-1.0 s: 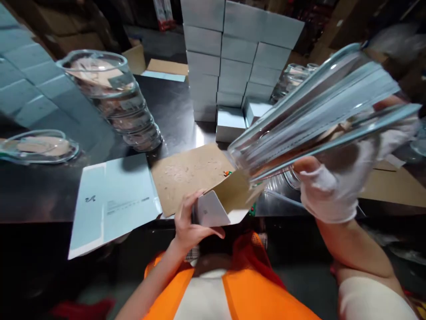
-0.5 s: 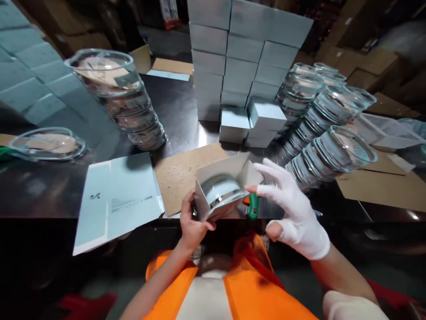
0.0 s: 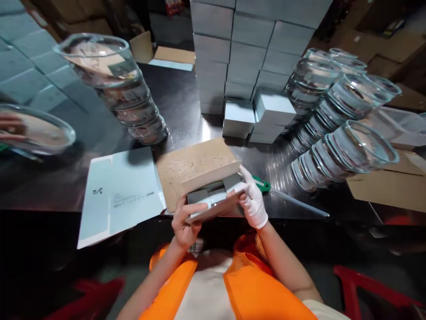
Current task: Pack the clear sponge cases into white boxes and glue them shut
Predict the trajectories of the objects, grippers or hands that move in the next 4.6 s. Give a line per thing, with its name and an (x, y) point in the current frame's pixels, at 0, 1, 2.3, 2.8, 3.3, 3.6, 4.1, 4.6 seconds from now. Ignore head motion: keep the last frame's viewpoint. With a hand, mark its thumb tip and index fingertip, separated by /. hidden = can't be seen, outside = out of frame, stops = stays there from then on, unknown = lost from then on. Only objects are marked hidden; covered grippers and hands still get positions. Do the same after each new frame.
white carton box: (213, 194) (183, 218) (208, 218) (201, 224) (213, 225) (203, 228) (202, 226) (207, 191)
green hot glue gun: (260, 186) (254, 190) (247, 202) (249, 182) (244, 180) stops
left hand: (199, 222)/(200, 204) (173, 232)/(164, 224) (211, 212)/(206, 204) (193, 212)/(188, 204) (205, 211)/(199, 204) (196, 210)/(194, 203) (196, 204)/(199, 204) (150, 180)/(160, 170)
right hand: (236, 191)/(233, 177) (251, 203)/(257, 201) (237, 220)/(243, 221) (250, 180)/(246, 192) unknown

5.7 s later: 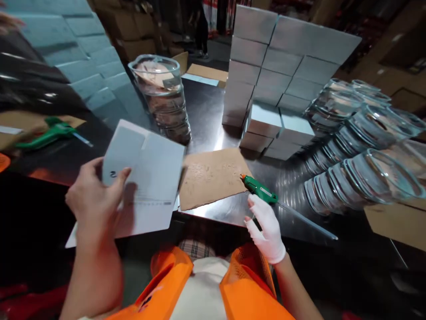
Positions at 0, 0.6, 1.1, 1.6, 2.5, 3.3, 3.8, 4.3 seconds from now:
green hot glue gun: (260, 191) (260, 191) (260, 191) (260, 191) (262, 195) (240, 215) (265, 204) (257, 192)
white carton box: hidden (202, 244) (223, 220) (228, 221) (207, 222) (222, 224) (219, 223) (215, 224)
right hand: (247, 215)/(245, 198) (225, 242)/(216, 253) (244, 234)/(254, 204) (248, 216)/(251, 203) (258, 206)/(263, 208) (232, 228)/(237, 229) (254, 217)/(258, 216) (263, 191)/(259, 204)

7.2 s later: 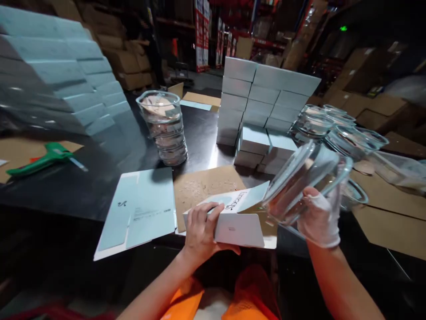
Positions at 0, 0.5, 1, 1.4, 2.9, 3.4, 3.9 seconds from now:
green hot glue gun: hidden (255, 221) (255, 221) (255, 221) (236, 233) (265, 217) (250, 209)
white carton box: (236, 222) (224, 211) (218, 209) (220, 211) (218, 237) (216, 234) (212, 232)
left hand: (240, 240)/(224, 204) (204, 239)/(200, 208) (203, 238)/(206, 225) (202, 238)/(205, 223) (217, 231)/(213, 223) (211, 230)/(206, 223) (203, 226)/(197, 220)

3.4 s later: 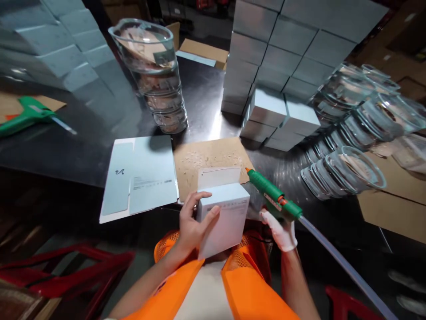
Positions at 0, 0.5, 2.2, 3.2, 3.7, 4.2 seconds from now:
green hot glue gun: (273, 196) (256, 186) stops
white carton box: (223, 216) (218, 216) (219, 204) (327, 89) (312, 103) (328, 94)
white carton box: (140, 176) (140, 176) (140, 176) (140, 176) (145, 175) (167, 186)
left hand: (215, 205)/(210, 197) (207, 202)/(200, 195) (186, 175)/(188, 174) (107, 177)/(97, 173) (140, 159)/(115, 169) (139, 168)/(133, 156)
right hand: (259, 207)/(261, 208) (261, 183)/(261, 192) (235, 222)/(227, 226) (319, 113)/(330, 99) (315, 117)/(318, 106) (265, 184)/(262, 172)

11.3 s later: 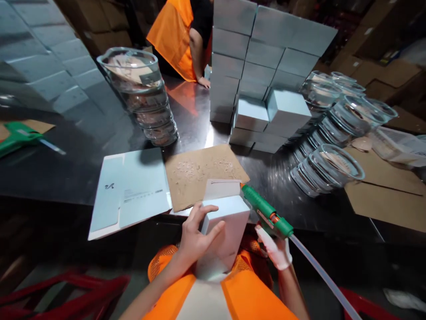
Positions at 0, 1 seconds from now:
green hot glue gun: (266, 212) (250, 185)
left hand: (218, 220)/(215, 211) (209, 220)/(200, 208)
right hand: (257, 227)/(258, 231) (245, 202)/(234, 194)

